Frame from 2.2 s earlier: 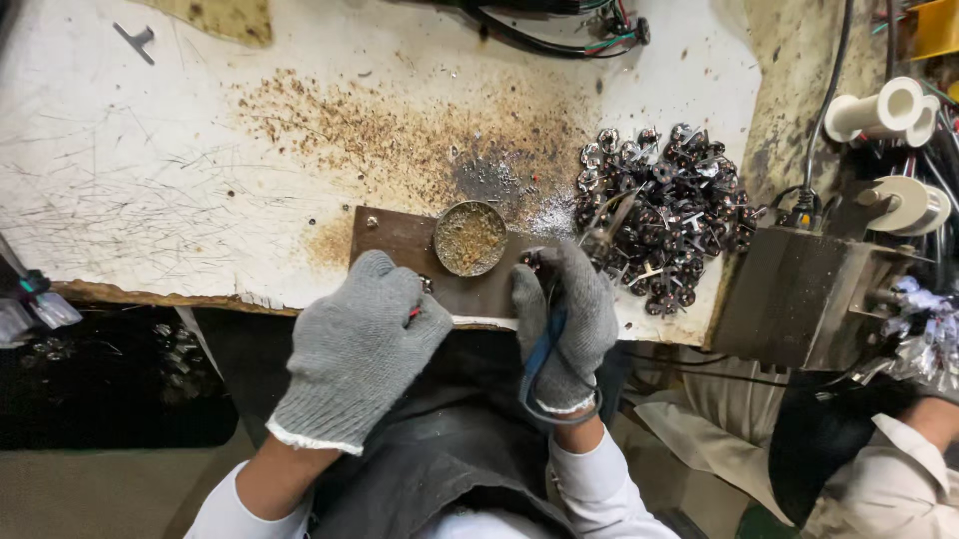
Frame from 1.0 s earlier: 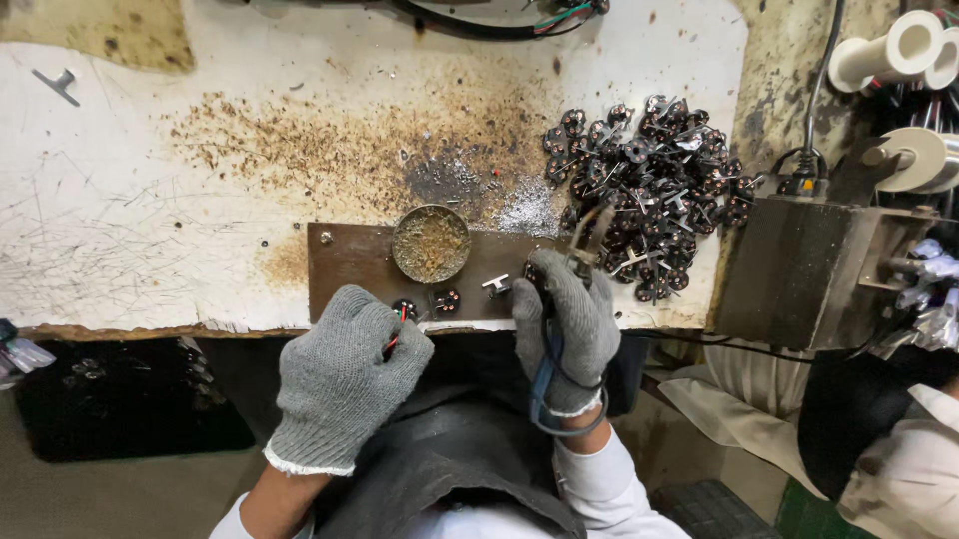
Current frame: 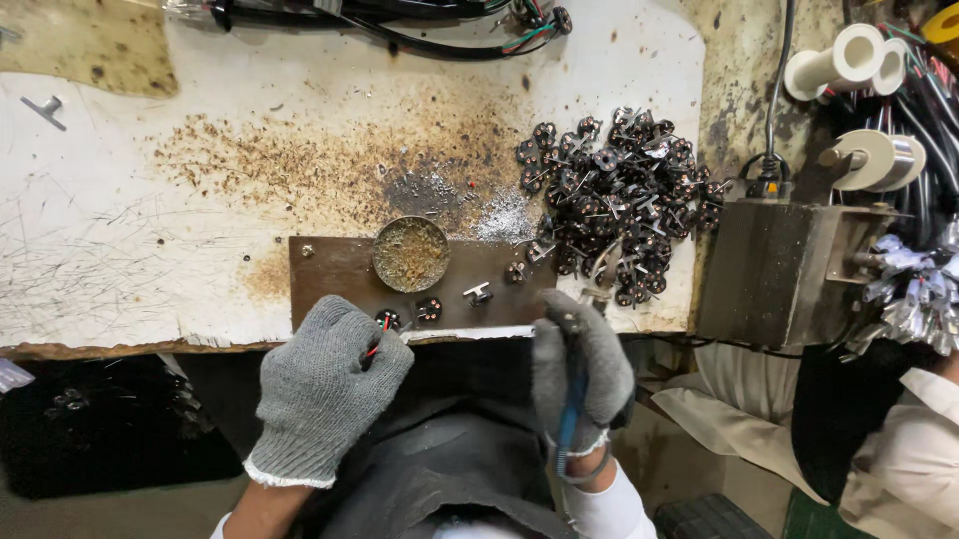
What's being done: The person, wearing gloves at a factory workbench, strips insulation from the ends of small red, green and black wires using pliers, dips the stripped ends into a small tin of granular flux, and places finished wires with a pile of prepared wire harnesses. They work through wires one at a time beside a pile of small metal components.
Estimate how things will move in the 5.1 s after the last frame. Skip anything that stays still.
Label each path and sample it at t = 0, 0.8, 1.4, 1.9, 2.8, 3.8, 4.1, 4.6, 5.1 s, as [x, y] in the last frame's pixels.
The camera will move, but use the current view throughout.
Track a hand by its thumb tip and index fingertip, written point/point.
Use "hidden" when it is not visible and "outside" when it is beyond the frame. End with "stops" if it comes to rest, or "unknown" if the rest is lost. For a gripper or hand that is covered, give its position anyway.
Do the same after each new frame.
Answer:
blue-handled soldering iron: [581, 359] [486, 351] [478, 326] [493, 351] [641, 369] [536, 382] [534, 364] [531, 377] [526, 370]
black cable with colored wires: [373, 349] [373, 353] [369, 342] [276, 433] hidden hidden hidden hidden hidden
round black switch contact: [387, 320] [386, 323] [377, 315] [278, 336] hidden hidden hidden hidden hidden
left hand: [394, 336]/[373, 349] [392, 338]/[369, 346] [386, 323]/[357, 327] [295, 398]/[281, 377] outside [421, 411]/[424, 366] [414, 398]/[419, 385] [444, 389]/[442, 377] [437, 395]/[434, 389]
right hand: [539, 315]/[562, 291] [474, 314]/[473, 295] [466, 302]/[463, 281] [471, 321]/[468, 307] [557, 323]/[582, 296] [485, 372]/[530, 328] [495, 367]/[532, 327] [471, 383]/[517, 348] [472, 383]/[508, 338]

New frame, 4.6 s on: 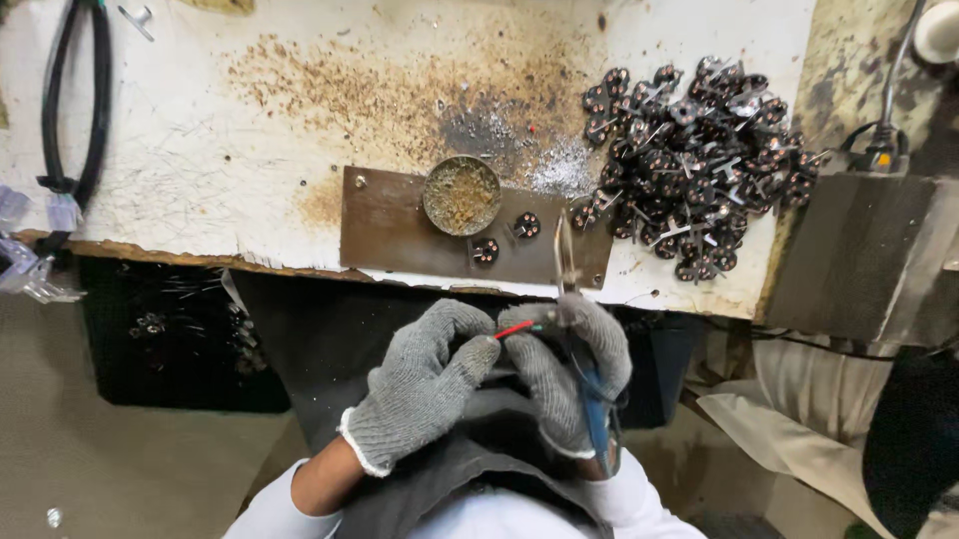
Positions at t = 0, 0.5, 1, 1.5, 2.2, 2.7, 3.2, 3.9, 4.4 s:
blue-handled soldering iron: [580, 344] [575, 337] [565, 339] [568, 323] [528, 296] [598, 313] [546, 344] [586, 337] [559, 340]
black cable with colored wires: [498, 335] [487, 343] [468, 362] [480, 338] [397, 213] [446, 273] [460, 269] stops
left hand: [486, 349]/[485, 337] [478, 352]/[476, 347] [481, 382]/[458, 373] [476, 342]/[473, 331] [433, 211]/[414, 219] [464, 276]/[447, 259] [470, 270]/[451, 257] [471, 269]/[455, 262] [475, 277]/[453, 264]
right hand: [515, 345]/[568, 309] [516, 345]/[559, 299] [509, 355]/[545, 299] [505, 336]/[538, 281] [497, 264]/[505, 242] [555, 305]/[552, 286] [506, 351]/[523, 312] [536, 318]/[546, 294] [523, 339]/[538, 307]

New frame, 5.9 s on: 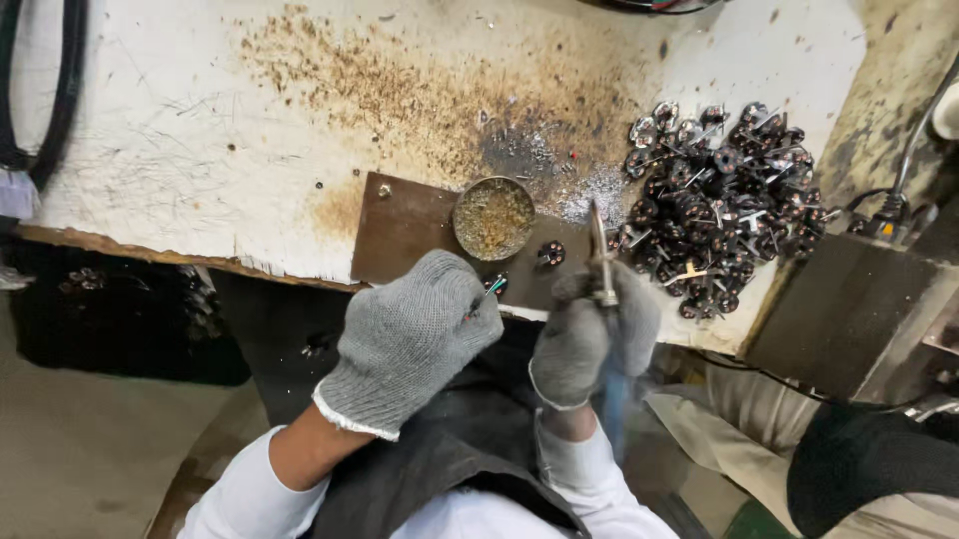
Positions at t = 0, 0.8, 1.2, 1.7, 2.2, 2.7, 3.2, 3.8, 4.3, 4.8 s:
blue-handled soldering iron: [610, 329] [607, 406] [571, 385] [580, 322] [533, 344] [520, 348] [537, 345] [578, 373] [578, 383] [556, 395]
black cable with colored wires: [477, 305] [451, 371] [480, 384] [453, 286] [444, 325] [463, 324] [448, 316] [453, 324] [460, 317] [457, 317]
round black switch contact: [496, 281] [476, 331] [489, 347] [488, 326] [486, 307] [484, 304] [475, 293] stops
left hand: [492, 302]/[469, 303] [455, 390]/[460, 370] [485, 411]/[478, 387] [468, 269]/[452, 267] [468, 319]/[456, 311] [484, 321]/[474, 313] [471, 320]/[456, 305] [475, 319]/[456, 314] [478, 318]/[457, 310] [484, 327]/[460, 313]
right hand: [573, 278]/[582, 267] [528, 376]/[559, 354] [510, 387]/[566, 356] [541, 283]/[551, 278] [527, 320]/[514, 296] [469, 325]/[500, 318] [489, 309]/[502, 306] [542, 344]/[562, 317] [533, 356]/[533, 340] [519, 374]/[523, 343]

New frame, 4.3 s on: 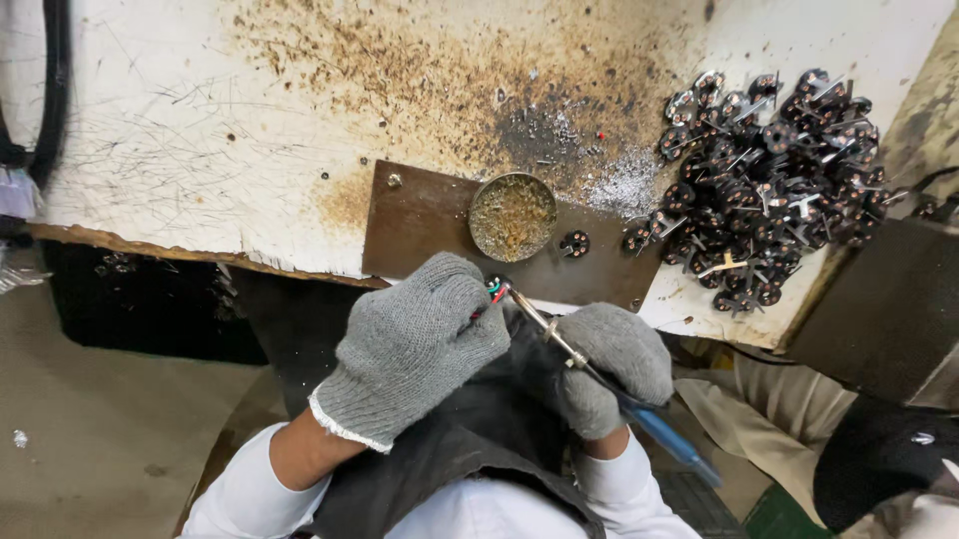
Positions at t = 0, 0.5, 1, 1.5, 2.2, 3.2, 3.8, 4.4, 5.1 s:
blue-handled soldering iron: [604, 382] [581, 395] [614, 383] [595, 390] [722, 415] [638, 325] [625, 307] [571, 364] [593, 299]
black cable with colored wires: [478, 313] [475, 312] [475, 315] [477, 312] [471, 312] [419, 303] [439, 290] [433, 283] hidden
round black switch contact: [498, 287] [498, 287] [500, 287] [501, 284] [500, 286] [443, 270] [462, 255] [456, 256] hidden
left hand: [498, 314]/[476, 306] [504, 323]/[478, 308] [508, 320]/[477, 311] [507, 308]/[479, 304] [500, 315]/[473, 308] [450, 295]/[419, 302] [471, 282]/[439, 287] [472, 271]/[434, 274] unknown
right hand: [556, 352]/[556, 334] [541, 373]/[546, 339] [566, 355]/[574, 324] [549, 381]/[557, 339] [672, 367]/[652, 349] [610, 287]/[630, 261] [582, 276]/[602, 261] [555, 315]/[574, 292] [598, 256]/[568, 241]

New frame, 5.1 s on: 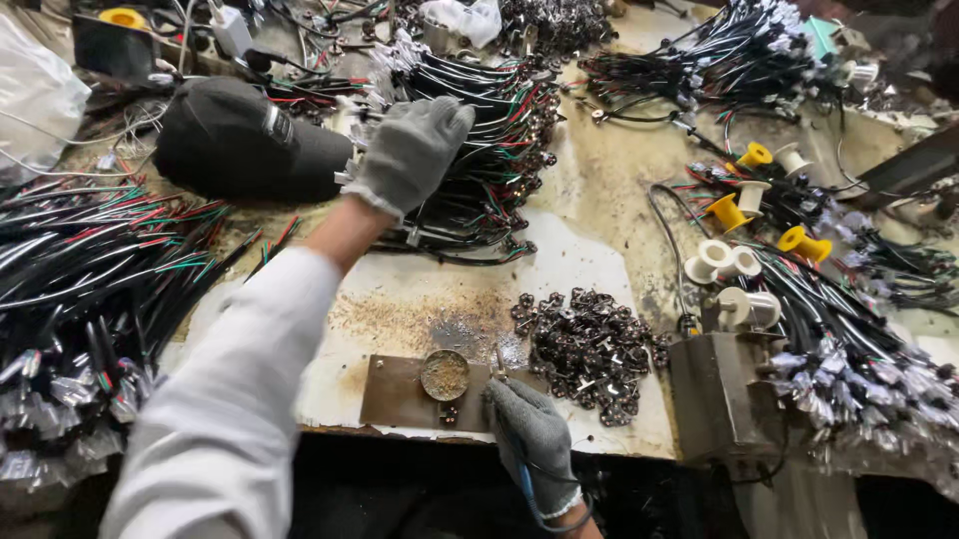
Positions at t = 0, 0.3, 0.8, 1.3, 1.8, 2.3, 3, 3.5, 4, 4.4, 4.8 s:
blue-handled soldering iron: [511, 427] [524, 435] [545, 436] [595, 421] [519, 464] [519, 467] [516, 446] [550, 481] [524, 473] [525, 476] [539, 457]
black cable with colored wires: [238, 329] [238, 329] [244, 319] [442, 497] [458, 469] [423, 488] [421, 413] [423, 435] [423, 431] [427, 434] [430, 436]
left hand: [457, 127]/[471, 113] [351, 254]/[341, 209] [238, 332]/[241, 322] [442, 495]/[446, 491] [456, 479]/[456, 465] [445, 484]/[435, 467] [437, 403]/[423, 417] [439, 433]/[428, 420] [440, 425]/[429, 414] [442, 432]/[432, 421] [445, 436]/[434, 426]
right hand: [501, 393]/[485, 392] [521, 398]/[529, 373] [528, 400]/[537, 370] [507, 454]/[526, 416] [478, 482]/[503, 425] [472, 477]/[499, 424] [487, 425]/[495, 415] [515, 484]/[521, 457] [496, 463]/[499, 452] [491, 462]/[496, 454] [497, 454]/[501, 454]

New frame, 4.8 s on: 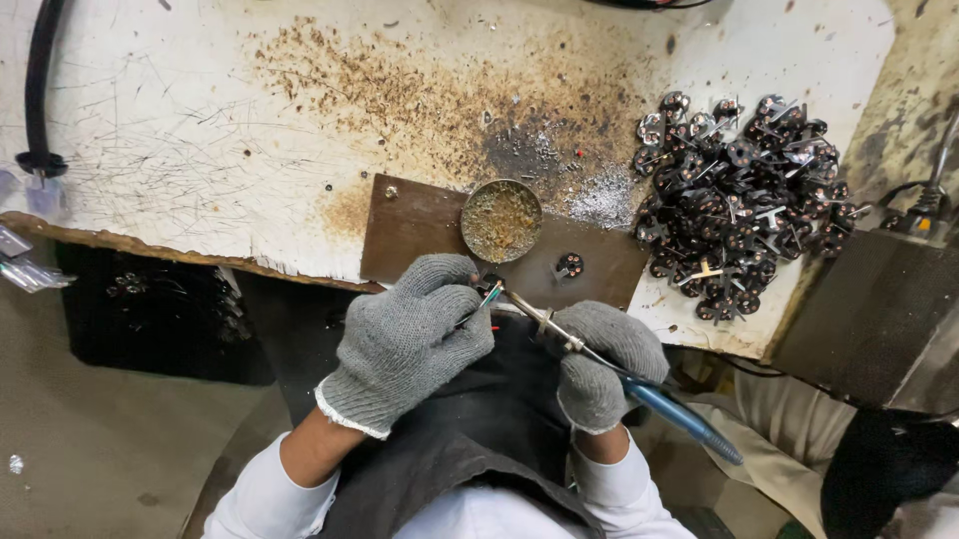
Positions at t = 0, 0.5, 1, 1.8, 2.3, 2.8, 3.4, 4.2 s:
blue-handled soldering iron: [611, 368] [614, 376] [563, 391] [649, 350] [641, 375] [606, 377] [786, 436] [617, 333]
right hand: [555, 353]/[554, 336] [559, 357]/[565, 330] [534, 374]/[547, 341] [581, 319]/[590, 322] [598, 358]/[594, 337] [560, 354]/[569, 329] [711, 371]/[720, 346] [599, 335]/[655, 279]

